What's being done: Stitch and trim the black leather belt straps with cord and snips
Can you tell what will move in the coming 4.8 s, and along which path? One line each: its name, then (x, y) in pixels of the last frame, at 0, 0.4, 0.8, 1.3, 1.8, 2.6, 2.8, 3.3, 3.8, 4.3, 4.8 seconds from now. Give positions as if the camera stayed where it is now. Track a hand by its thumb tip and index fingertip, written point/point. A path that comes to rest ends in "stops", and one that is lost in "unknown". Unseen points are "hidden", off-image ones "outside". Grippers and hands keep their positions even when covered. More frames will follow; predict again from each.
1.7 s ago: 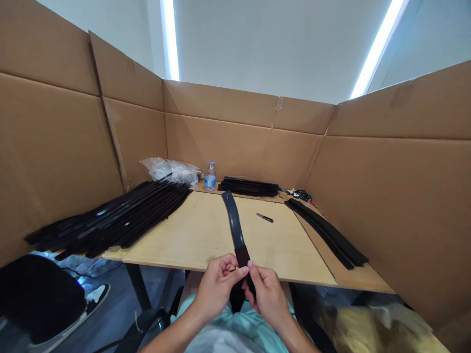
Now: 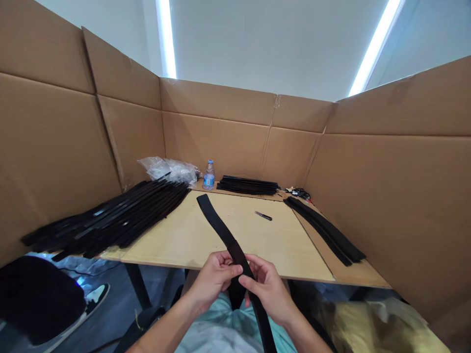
left hand: (246, 268)/(247, 262) (250, 268)/(249, 270) (250, 263)/(244, 270) (250, 272)/(243, 263) (242, 282)/(245, 273) (243, 262)/(231, 264) (246, 266)/(240, 259) (236, 253)/(224, 261) (242, 267)/(233, 267) (246, 269)/(240, 257) (244, 265)/(234, 260)
right hand: (238, 278)/(237, 255) (249, 259)/(241, 271) (248, 257)/(245, 280) (241, 285)/(239, 251) (241, 296)/(244, 284) (244, 274)/(236, 259) (238, 283)/(237, 275) (251, 265)/(245, 270) (239, 282)/(250, 281) (238, 281)/(237, 277) (245, 275)/(241, 258)

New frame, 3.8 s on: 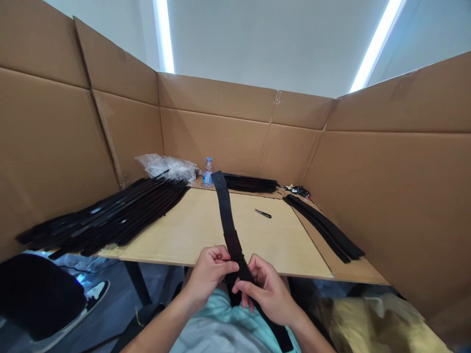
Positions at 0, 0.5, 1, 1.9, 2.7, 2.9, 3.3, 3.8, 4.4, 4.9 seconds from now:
left hand: (241, 265)/(232, 265) (245, 267)/(239, 255) (243, 263)/(233, 257) (246, 269)/(237, 260) (243, 265)/(228, 269) (238, 257)/(223, 262) (244, 265)/(232, 267) (245, 273)/(237, 261) (244, 262)/(232, 264) (245, 264)/(229, 268)
right hand: (239, 280)/(249, 279) (237, 279)/(236, 275) (244, 273)/(241, 256) (237, 280)/(237, 275) (237, 279)/(244, 280) (245, 268)/(243, 276) (238, 280)/(243, 278) (239, 281)/(238, 261) (249, 267)/(247, 265) (248, 268)/(247, 270)

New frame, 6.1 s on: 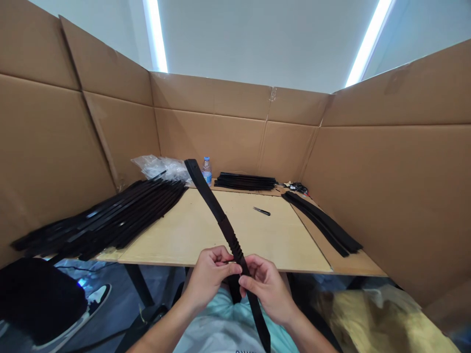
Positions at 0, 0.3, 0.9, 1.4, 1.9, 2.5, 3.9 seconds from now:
right hand: (237, 280)/(238, 270) (250, 262)/(250, 268) (235, 283)/(240, 269) (247, 270)/(242, 256) (244, 268)/(246, 264) (237, 281)/(238, 265) (248, 270)/(245, 264)

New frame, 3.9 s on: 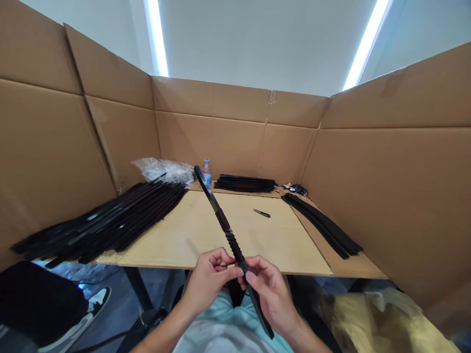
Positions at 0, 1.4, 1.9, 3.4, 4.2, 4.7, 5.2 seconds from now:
left hand: (246, 270)/(229, 270) (244, 264)/(231, 272) (246, 279)/(229, 271) (245, 266)/(232, 274) (245, 269)/(232, 275) (248, 278)/(229, 280) (248, 280)/(230, 274)
right hand: (248, 272)/(245, 266) (250, 272)/(241, 254) (243, 283)/(237, 255) (252, 270)/(247, 270) (254, 270)/(249, 270) (237, 298)/(242, 279) (251, 277)/(244, 269)

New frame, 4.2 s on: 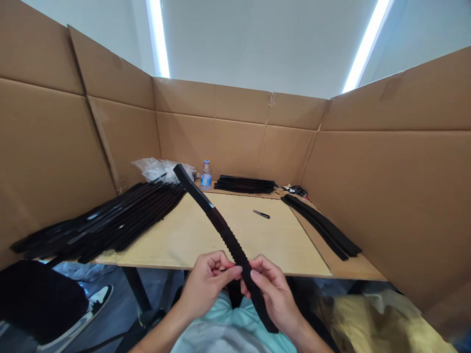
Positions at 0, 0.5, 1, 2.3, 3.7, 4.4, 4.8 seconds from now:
left hand: (244, 270)/(231, 275) (248, 278)/(228, 281) (247, 281)/(229, 275) (249, 292)/(240, 280) (249, 272)/(244, 279) (249, 269)/(244, 279) (250, 269)/(248, 275)
right hand: (253, 271)/(248, 270) (237, 298)/(241, 279) (251, 277)/(243, 270) (239, 303)/(236, 267) (244, 264)/(241, 283) (248, 262)/(236, 286) (247, 261)/(245, 292)

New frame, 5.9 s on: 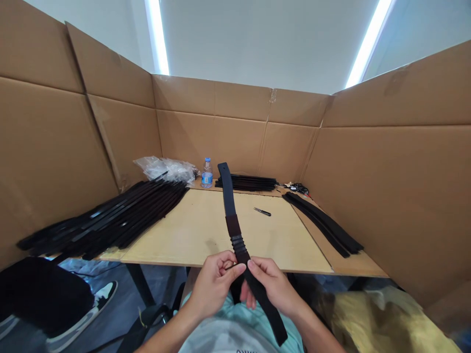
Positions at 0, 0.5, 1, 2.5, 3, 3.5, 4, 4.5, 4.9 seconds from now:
black belt strap with fabric sleeve: (241, 252) (241, 253) (243, 255) (244, 257) (244, 258) (240, 258) (243, 258) (247, 259) (248, 261)
left hand: (249, 264)/(239, 275) (250, 265)/(243, 274) (250, 266)/(241, 275) (251, 269)/(243, 277) (247, 267)/(234, 274) (251, 277)/(251, 264) (251, 268)/(252, 262) (261, 276)/(260, 272) (262, 280)/(264, 274)
right hand: (248, 261)/(240, 278) (248, 256)/(244, 288) (250, 261)/(241, 281) (250, 261)/(247, 291) (255, 262)/(246, 293) (241, 290)/(240, 255) (250, 269)/(244, 256) (247, 267)/(248, 271) (246, 270)/(249, 266)

